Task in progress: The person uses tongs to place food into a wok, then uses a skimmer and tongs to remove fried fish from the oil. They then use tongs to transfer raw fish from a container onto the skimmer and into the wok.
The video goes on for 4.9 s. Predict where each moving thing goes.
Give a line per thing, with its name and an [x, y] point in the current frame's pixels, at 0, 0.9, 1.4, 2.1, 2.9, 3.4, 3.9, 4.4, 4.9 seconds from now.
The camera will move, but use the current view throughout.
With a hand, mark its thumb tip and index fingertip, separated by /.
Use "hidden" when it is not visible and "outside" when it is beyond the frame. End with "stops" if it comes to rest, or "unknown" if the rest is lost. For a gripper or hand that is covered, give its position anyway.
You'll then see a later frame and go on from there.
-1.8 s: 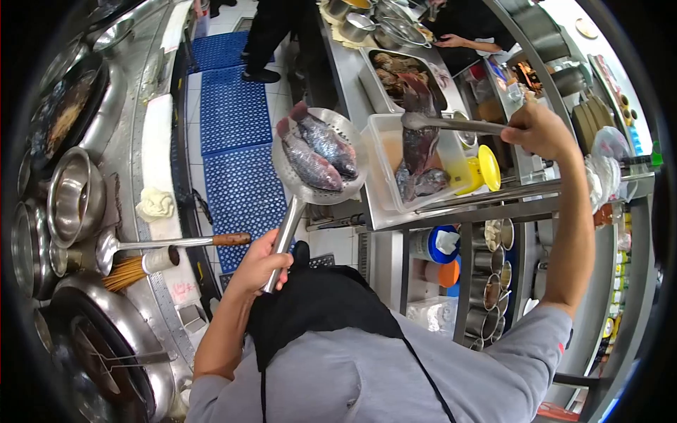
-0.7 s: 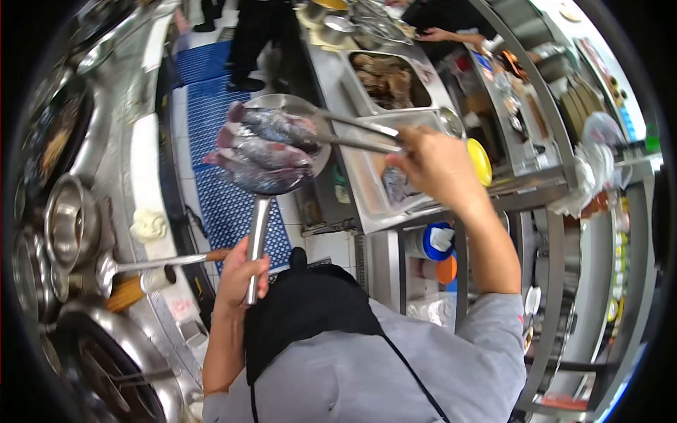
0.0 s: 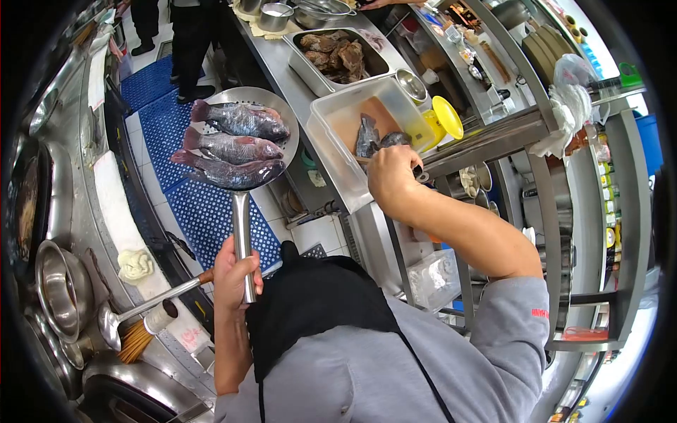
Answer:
perforated steel skimmer: [244, 153] [227, 164] [226, 168] [233, 190] outside outside outside outside outside
steel tongs: [379, 162] [395, 154] [389, 166] [405, 151] [411, 102] [381, 142] [343, 137] stops
raw pinkish-gray fish: [235, 147] [219, 158] [217, 163] [228, 190] hidden hidden outside outside outside
raw blue-gray fish: [243, 119] [224, 129] [223, 133] [218, 154] hidden hidden hidden hidden hidden
raw dark gray fish: [233, 171] [218, 184] [216, 189] [235, 219] hidden hidden outside outside outside
raw gray fish: [367, 136] [367, 136] [354, 145] [381, 124] hidden hidden [348, 124] stops
wire mesh strainer: outside outside outside outside outside outside outside [103, 418] [54, 354]
left hand: [256, 258]/[252, 235] [246, 269]/[241, 243] [247, 275]/[242, 251] [301, 305]/[272, 274] outside outside outside outside outside
right hand: [390, 171]/[396, 164] [417, 165]/[431, 162] [417, 183]/[427, 185] [438, 180]/[447, 181] [443, 150]/[453, 145] [402, 168]/[411, 175] [219, 400]/[196, 385] [166, 410]/[149, 410] [126, 369]/[123, 371]

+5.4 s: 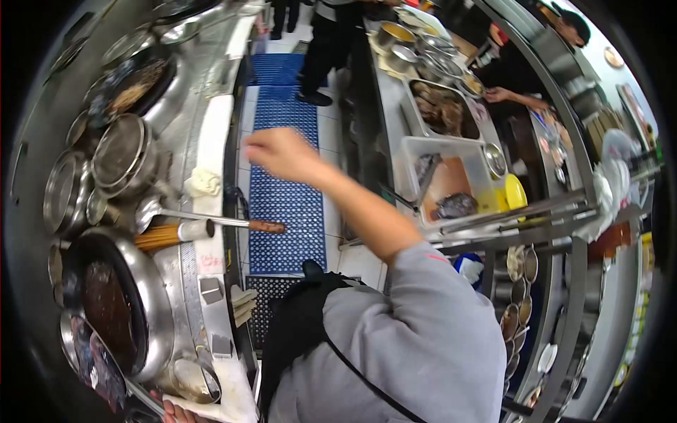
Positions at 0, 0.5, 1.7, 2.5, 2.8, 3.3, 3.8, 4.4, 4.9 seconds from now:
perforated steel skimmer: [95, 362] [92, 342] [103, 386] [103, 370] [108, 376] [117, 421] [113, 377] [109, 378] [114, 394]
steel tongs: [425, 184] [425, 184] [288, 172] [113, 327] [122, 325] [114, 264] [324, 131] [456, 205] [445, 201]
raw blue-gray fish: hidden hidden [84, 374] [93, 362] [98, 355] hidden hidden hidden hidden
raw dark gray fish: hidden hidden [113, 397] [115, 367] hidden hidden hidden hidden hidden
left hand: [164, 413]/[158, 398] [150, 401]/[152, 392] [162, 415]/[153, 406] [152, 377]/[150, 378] [153, 385]/[151, 387] [173, 422]/[169, 422] [175, 409]/[167, 393] [167, 409]/[169, 401] [172, 419]/[171, 410]
right hand: [253, 153]/[253, 143] [389, 202]/[404, 187] [329, 242]/[325, 237] [127, 329]/[132, 304] [133, 328]/[137, 301] [139, 274]/[152, 261] [370, 168]/[365, 186] [470, 215]/[472, 234] [459, 217]/[458, 229]

